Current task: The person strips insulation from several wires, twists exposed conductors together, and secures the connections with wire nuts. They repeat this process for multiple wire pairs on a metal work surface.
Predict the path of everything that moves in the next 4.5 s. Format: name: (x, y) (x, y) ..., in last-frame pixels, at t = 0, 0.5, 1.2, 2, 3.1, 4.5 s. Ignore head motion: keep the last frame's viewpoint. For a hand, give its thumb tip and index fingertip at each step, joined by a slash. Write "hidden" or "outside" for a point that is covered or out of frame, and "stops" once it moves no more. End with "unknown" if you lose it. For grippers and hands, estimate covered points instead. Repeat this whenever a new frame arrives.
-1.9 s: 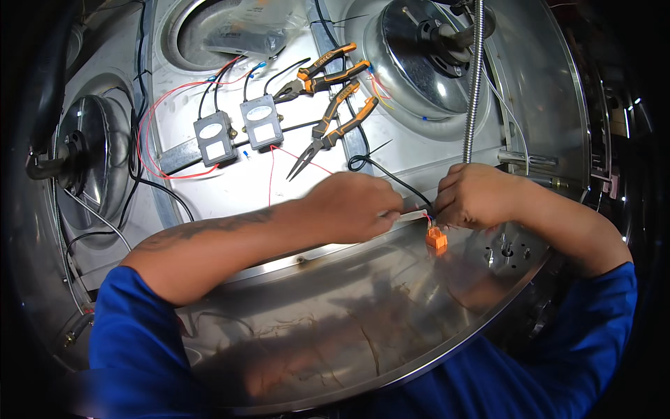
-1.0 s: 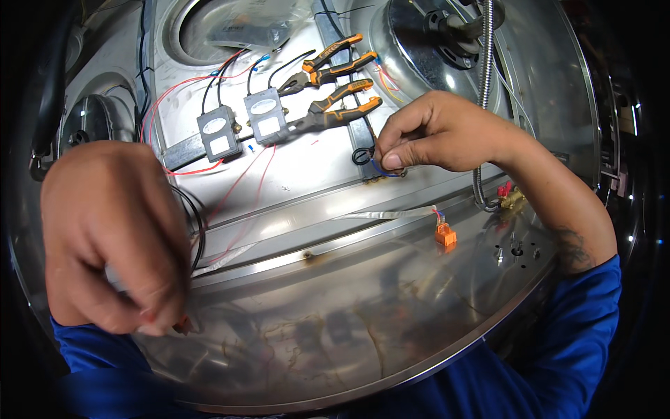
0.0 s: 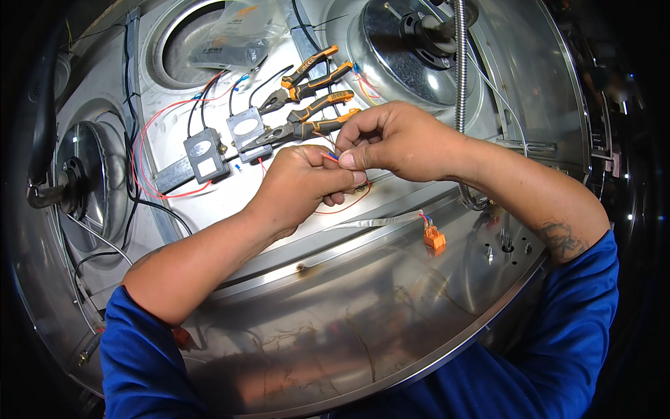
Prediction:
thin red wire: (340, 209) (373, 181) (362, 192) (342, 181) (354, 187) (347, 196)
black cable with knotted loop: (335, 155) (344, 163) (355, 164) stops
left hand: (358, 179)/(355, 179) (361, 174)/(351, 167) (328, 155)/(338, 157) (339, 165)/(334, 155) (316, 138)/(327, 154) (312, 153)/(311, 156)
right hand: (342, 164)/(341, 158) (349, 162)/(349, 161) (351, 153)/(353, 159) (351, 158)/(350, 158) (344, 143)/(342, 147) (342, 148)/(346, 152)

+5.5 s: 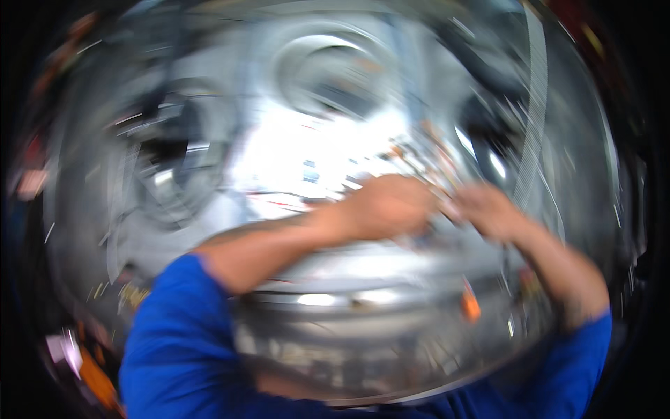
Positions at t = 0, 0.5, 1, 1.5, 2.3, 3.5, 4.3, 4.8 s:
thin red wire: hidden hidden hidden hidden hidden (423, 258) (431, 238) (418, 244)
black cable with knotted loop: (429, 222) (427, 221) hidden hidden hidden (434, 226) (434, 223) (442, 225)
left hand: (418, 222)/(431, 217) (461, 178)/(453, 168) (472, 197)/(464, 183) (456, 156)/(444, 163) (460, 181)/(473, 164) (437, 203)/(431, 209) (417, 174)/(419, 184) (437, 123)/(435, 122)
right hand: (441, 207)/(445, 214) (466, 185)/(461, 182) (475, 191)/(463, 194) (454, 156)/(447, 148) (468, 159)/(456, 157) (445, 211)/(446, 213) (473, 220)/(472, 213) (466, 279)/(467, 279)

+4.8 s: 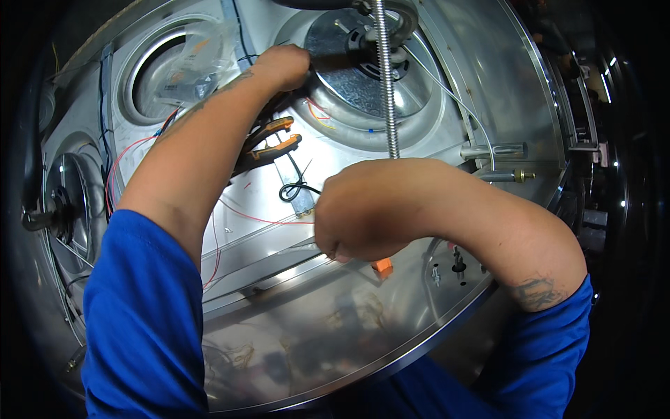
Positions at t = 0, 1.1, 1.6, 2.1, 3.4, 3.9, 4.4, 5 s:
thin red wire: (270, 221) (266, 220) (249, 230) (256, 231) (265, 230) (266, 228) (270, 227) (280, 223)
black cable with knotted loop: (295, 190) (301, 196) (278, 199) stops
blue crimp connector: hidden (277, 91) (264, 156) (283, 174) (258, 160) (264, 171) (266, 172) (278, 183)
left hand: (294, 74)/(294, 74) (265, 93)/(270, 83) (251, 167)/(259, 149) (210, 116)/(205, 115) (242, 163)/(253, 150) (250, 174)/(260, 158) (250, 179)/(259, 161) (263, 188)/(268, 173)
right hand: (349, 245)/(355, 242) (297, 160)/(291, 151) (288, 178)/(283, 173) (302, 193)/(297, 185) (293, 186)/(293, 179) (290, 188)/(295, 183) (296, 190)/(301, 187) (292, 194)/(292, 177)

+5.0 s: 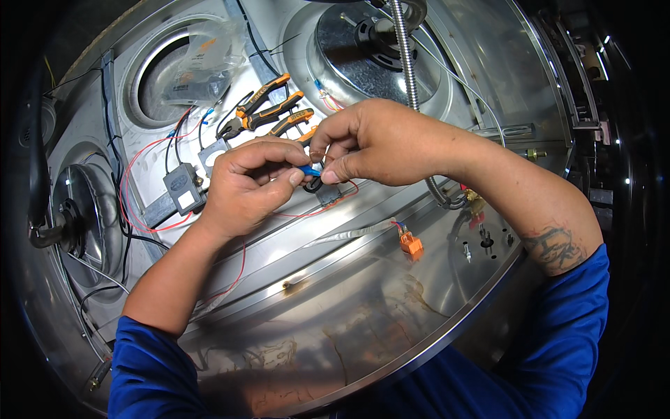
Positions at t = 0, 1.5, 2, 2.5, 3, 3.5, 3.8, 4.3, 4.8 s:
thin red wire: (316, 212) (324, 207) (334, 195) (332, 190) (328, 188) (325, 194) (325, 203) (321, 205) (339, 204)
black cable with knotted loop: (313, 183) (319, 183) (325, 173) (327, 173) (328, 175) (329, 174) (327, 175) (329, 175) (340, 181)
blue crimp connector: (311, 172) (312, 172) (326, 165) (320, 162) (322, 161) (325, 161) (321, 161) (330, 172) (337, 182)
left hand: (296, 178)/(300, 163) (309, 182)/(311, 166) (319, 174)/(319, 166) (313, 162)/(318, 171) (324, 168)/(321, 178) (316, 168)/(317, 165) (316, 161)/(319, 162) (319, 164)/(323, 165) (331, 188)/(336, 187)
right hand: (327, 182)/(324, 165) (335, 174)/(344, 174) (337, 166)/(341, 164) (332, 166)/(334, 159) (333, 173)/(335, 164) (333, 167)/(340, 159) (328, 167)/(337, 164) (333, 167)/(338, 165) (350, 191)/(356, 190)

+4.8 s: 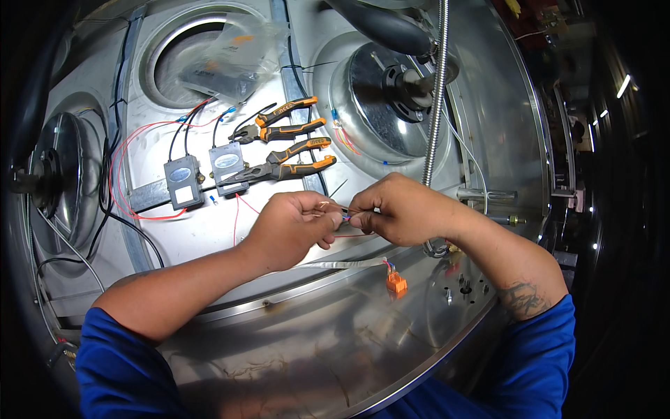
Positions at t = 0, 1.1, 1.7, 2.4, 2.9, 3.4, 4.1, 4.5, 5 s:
thin red wire: (343, 236) (250, 208) (247, 205) (342, 221) (313, 235) (321, 225) (337, 236) (327, 238) (298, 239)
black cable with knotted loop: (349, 215) (340, 220) (327, 209) (337, 210) (337, 214) (324, 209) (342, 212) (335, 226) (320, 209)
blue crimp connector: (345, 215) (342, 212) (342, 238) hidden hidden (343, 208) (355, 230) hidden hidden
left hand: (340, 219)/(342, 219) (335, 212)/(338, 215) (329, 240)/(326, 240) (331, 219)/(329, 225) (320, 211)/(320, 209) (300, 212)/(294, 212) (324, 226)/(324, 220) (329, 212)/(326, 209) (257, 130)/(265, 119)
right hand: (357, 226)/(361, 226) (346, 226)/(356, 221) (361, 245)/(361, 238) (356, 233)/(357, 226) (355, 225)/(356, 218) (386, 183)/(362, 141) (397, 247)/(396, 231) (352, 230)/(347, 218) (352, 212)/(344, 206)

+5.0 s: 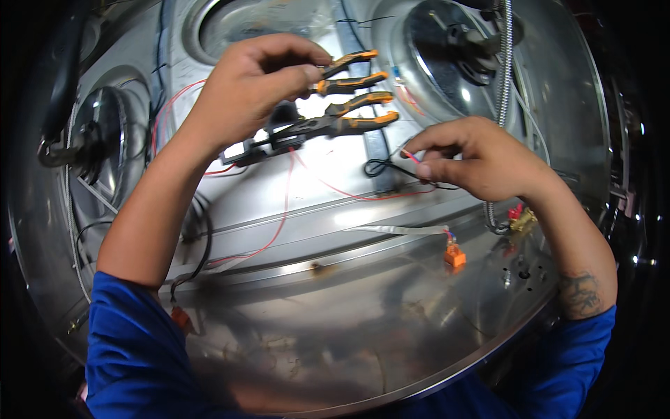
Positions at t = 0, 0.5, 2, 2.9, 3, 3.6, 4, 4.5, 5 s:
thin red wire: (356, 197) (357, 196) (392, 194) (392, 195) (393, 196) (391, 188) (379, 190) (355, 186) (382, 190)
black cable with knotted loop: (381, 166) (380, 166) (402, 164) (406, 166) (402, 162) (400, 165) (386, 169) (381, 166) (388, 166)
left hand: (311, 77)/(321, 67) (315, 153)/(319, 144) (387, 148)/(397, 150) (396, 149)/(401, 152) (389, 141)/(396, 148) (393, 154)/(393, 159) (363, 167)/(362, 167) (289, 200)/(289, 197) (368, 175)/(354, 167)
right hand: (417, 171)/(408, 164) (413, 173)/(407, 166) (413, 168)/(414, 147) (409, 174)/(417, 153) (410, 170)/(417, 158) (414, 172)/(419, 162) (415, 171)/(418, 159) (418, 177)/(417, 169) (413, 177)/(414, 176)

